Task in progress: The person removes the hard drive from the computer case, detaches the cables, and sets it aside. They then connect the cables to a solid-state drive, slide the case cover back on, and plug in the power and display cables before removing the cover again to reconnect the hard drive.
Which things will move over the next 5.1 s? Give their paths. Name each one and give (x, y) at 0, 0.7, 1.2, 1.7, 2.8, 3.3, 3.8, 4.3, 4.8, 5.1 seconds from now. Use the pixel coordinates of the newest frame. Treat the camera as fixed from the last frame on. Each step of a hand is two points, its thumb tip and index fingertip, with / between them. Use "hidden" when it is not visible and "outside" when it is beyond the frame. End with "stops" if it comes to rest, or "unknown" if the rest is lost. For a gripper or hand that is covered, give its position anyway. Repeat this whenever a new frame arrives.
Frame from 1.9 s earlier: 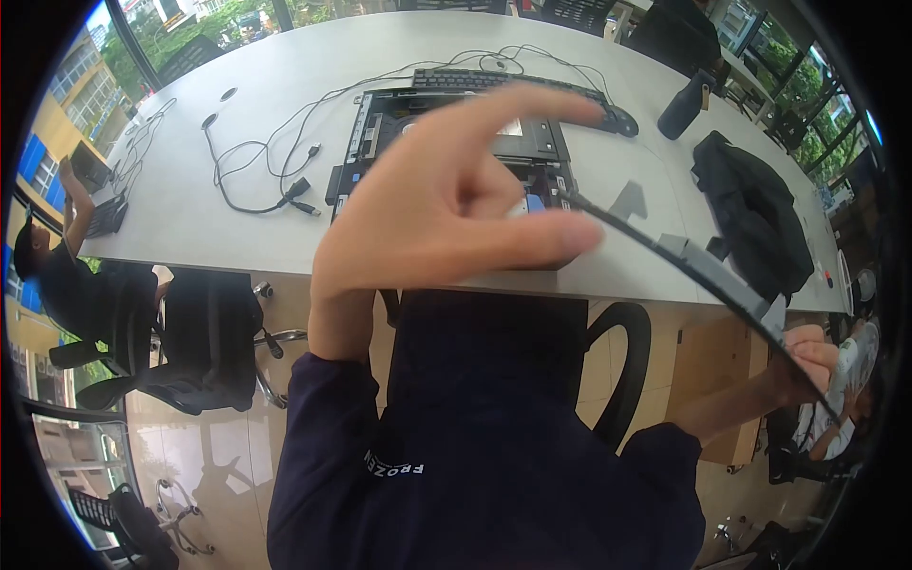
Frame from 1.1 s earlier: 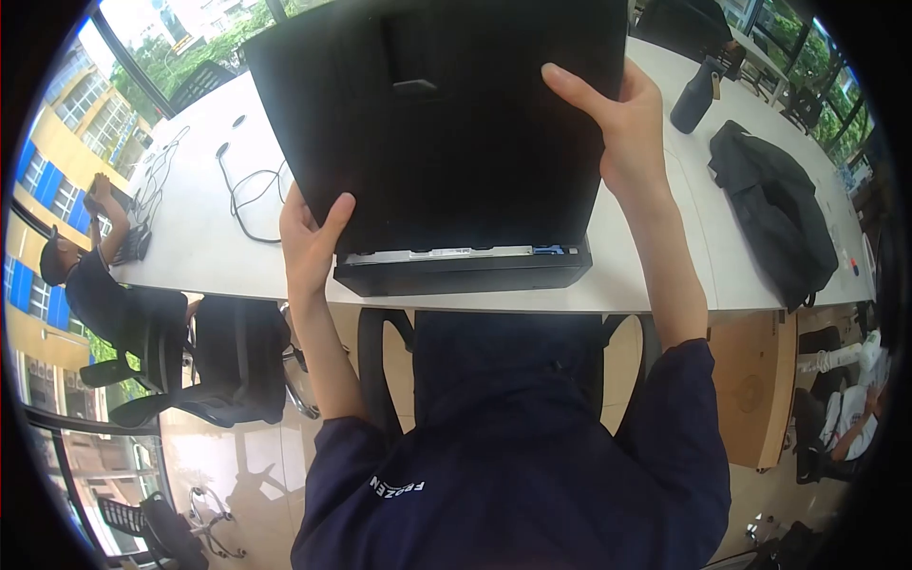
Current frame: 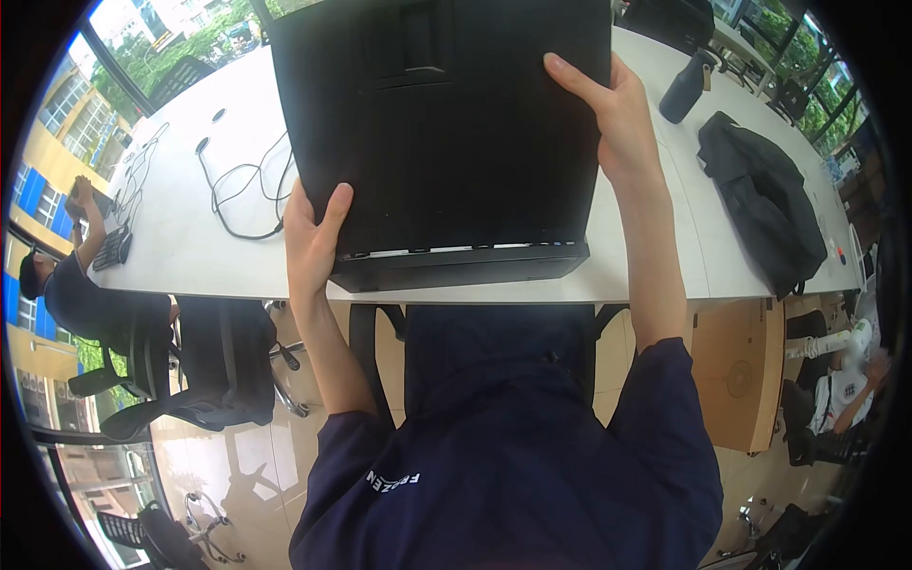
black computer side cover: (449, 131) (434, 136) (433, 137) (427, 138) (443, 131) (434, 136) (440, 133) (440, 138) (445, 140) (445, 144)
left hand: (347, 181)/(339, 162) (322, 175)/(338, 166) (316, 176)/(331, 162) (309, 192)/(328, 182) (400, 16)/outside (397, 15)/outside (401, 18)/(337, 0) (405, 26)/(349, 10) (410, 36)/(358, 22) (411, 41)/(363, 28)
right hand: (549, 64)/(554, 51) (534, 56)/(537, 49) (539, 61)/(539, 52) (555, 65)/(555, 48) outside outside outside outside (466, 23)/(495, 7) (469, 24)/(489, 14)

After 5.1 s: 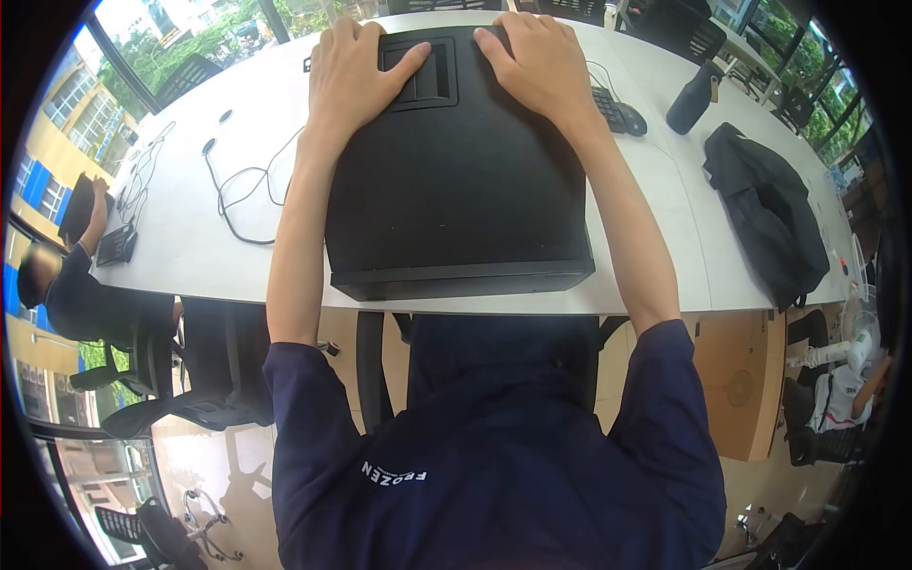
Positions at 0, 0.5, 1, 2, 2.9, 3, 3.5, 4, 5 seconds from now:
black computer side cover: (456, 157) (458, 162) (458, 177) stops
left hand: (423, 52)/(375, 36) (425, 64)/(382, 50) (429, 99)/(393, 89) (428, 108)/(395, 97) (424, 105)/(395, 109) (425, 103)/(398, 105) (426, 97)/(400, 110) (426, 100)/(407, 111) (425, 101)/(406, 115)
right hand: (482, 36)/(502, 26) (482, 52)/(505, 50) (493, 87)/(497, 80) (484, 98)/(495, 90) (480, 106)/(490, 95) (475, 103)/(488, 94) (470, 92)/(496, 107) (473, 93)/(498, 106) (479, 91)/(497, 102)

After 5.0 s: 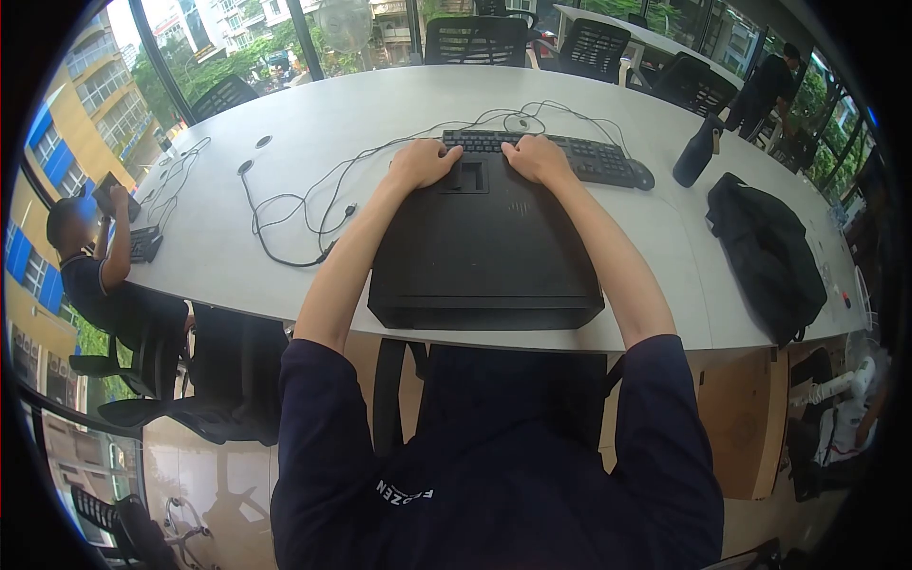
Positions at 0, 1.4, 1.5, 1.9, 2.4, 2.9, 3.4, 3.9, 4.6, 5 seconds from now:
black computer side cover: (484, 228) (484, 231) (485, 230) (484, 229) (482, 230) (483, 231) (483, 231) (504, 228) (529, 251) (529, 276)
black desktop computer case: (486, 313) (486, 313) (486, 313) (486, 313) (485, 258) (485, 257) (486, 246) (506, 223) (533, 209) (533, 225)
left hand: (459, 152)/(440, 163) (464, 163)/(434, 164) (463, 163)/(435, 164) (417, 154)/(401, 157) (411, 154)/(423, 173) (409, 155)/(416, 165) (411, 161)/(416, 160) (416, 118)/(414, 98) (404, 160)/(418, 142) (389, 208)/(399, 162)
right hand: (507, 146)/(522, 157) (523, 145)/(545, 161) (523, 144)/(546, 163) (526, 152)/(539, 165) (557, 160)/(541, 176) (555, 163)/(540, 175) (564, 172)/(544, 183) (614, 159)/(603, 142) (688, 237)/(692, 156) (691, 254)/(705, 188)

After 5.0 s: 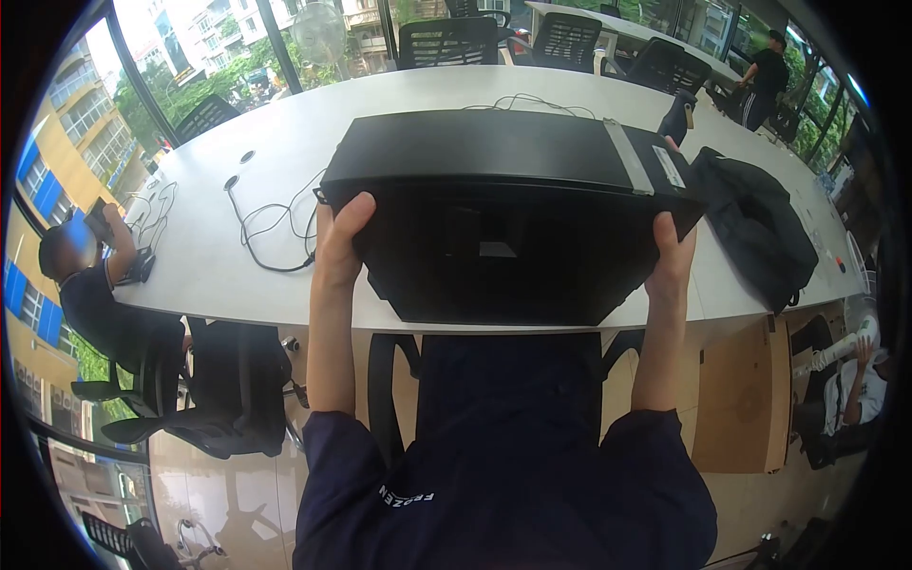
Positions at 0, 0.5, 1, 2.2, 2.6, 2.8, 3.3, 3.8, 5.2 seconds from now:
black computer side cover: (506, 256) (506, 234) (511, 195) (511, 195) (501, 198) (517, 202) (516, 202) (530, 208) (521, 212)
black desktop computer case: (506, 207) (507, 192) (512, 163) (512, 163) (503, 168) (503, 175) (502, 174) (515, 178) (507, 187)
thick black power cable: (254, 252) (254, 252) (254, 252) (249, 248) (280, 240) (295, 246) (298, 242) (309, 259) (312, 252)
left hand: (360, 195)/(370, 156) (381, 157)/(379, 128) (392, 193)/(370, 152) (297, 237)/(294, 222) (346, 252)/(354, 232) (370, 247)/(367, 235) (358, 256)/(374, 252) (405, 269)/(401, 264) (405, 282)/(398, 278)
right hand: (659, 213)/(671, 152) (651, 175)/(651, 131) (637, 134)/(665, 96) (427, 151)/(441, 76) (430, 154)/(434, 81) (466, 164)/(440, 90) (476, 168)/(441, 93) (497, 179)/(454, 97) (484, 184)/(448, 97)

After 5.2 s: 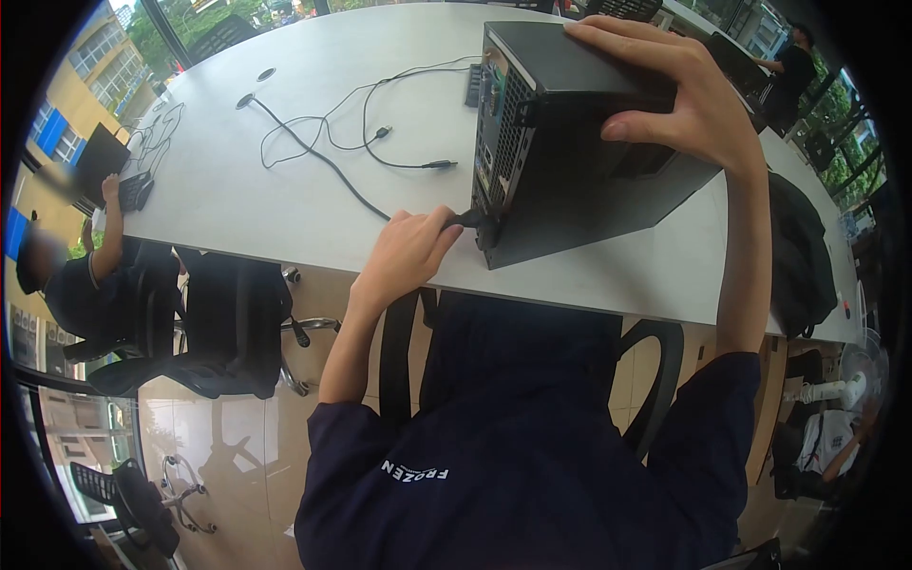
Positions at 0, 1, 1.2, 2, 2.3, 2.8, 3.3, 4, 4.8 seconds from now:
black computer side cover: (598, 178) (604, 180) (606, 177) (590, 169) (589, 168) (583, 172) stops
black desktop computer case: (577, 145) (587, 146) (586, 141) (564, 132) (564, 133) (559, 137) (560, 137) (558, 135) (552, 132)
thick black power cable: (348, 184) (322, 178) stops
black cable with large plug: (363, 118) (363, 118) (371, 110) (391, 119) stops
thin black USB cable: (285, 124) (285, 124) (285, 124) (285, 124) (285, 124) (285, 124) (285, 124) (285, 124) (286, 153)
left hand: (455, 231)/(446, 226) (424, 166)/(422, 162) (436, 173)/(434, 164) (436, 169)/(433, 168) (436, 182)/(435, 178) (434, 179)/(438, 170) (444, 175)/(451, 169) (378, 160)/(382, 135) (414, 154)/(399, 169)
right hand: (610, 146)/(578, 31) (599, 135)/(582, 35) (598, 133)/(584, 32) (588, 126)/(568, 25) (586, 126)/(568, 26) (582, 125)/(565, 27) (591, 130)/(567, 25) (580, 128)/(561, 29) (575, 124)/(557, 28)

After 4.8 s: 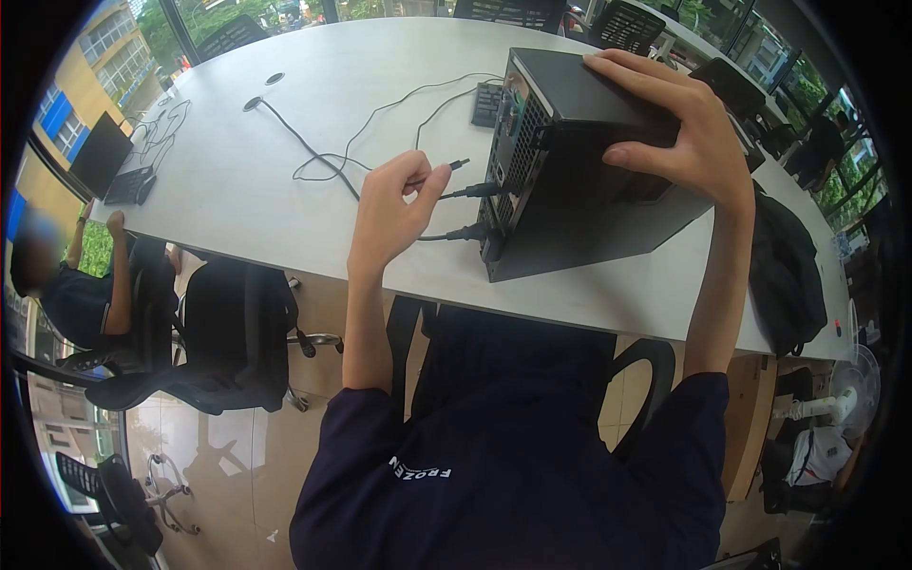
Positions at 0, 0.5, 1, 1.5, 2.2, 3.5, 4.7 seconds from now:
black computer side cover: (601, 199) (599, 198) (599, 198) (598, 200) (600, 201) (615, 212) (620, 198)
black desktop computer case: (581, 162) (579, 162) (581, 164) (580, 166) (580, 168) (609, 179) (615, 165)
thin black USB cable: (315, 158) (318, 161) (320, 163) (327, 164) (333, 168) (353, 168) (353, 168)
left hand: (443, 171)/(426, 185) (461, 176)/(456, 194) (465, 175)/(465, 203) (471, 172)/(469, 211) (475, 171)/(485, 203) (487, 202)/(473, 162) (553, 225)/(510, 163)
right hand: (605, 158)/(595, 67) (605, 159)/(595, 67) (604, 159)/(594, 65) (606, 158)/(595, 64) (608, 159)/(592, 61) (595, 152)/(598, 67) (743, 174)/(733, 133)

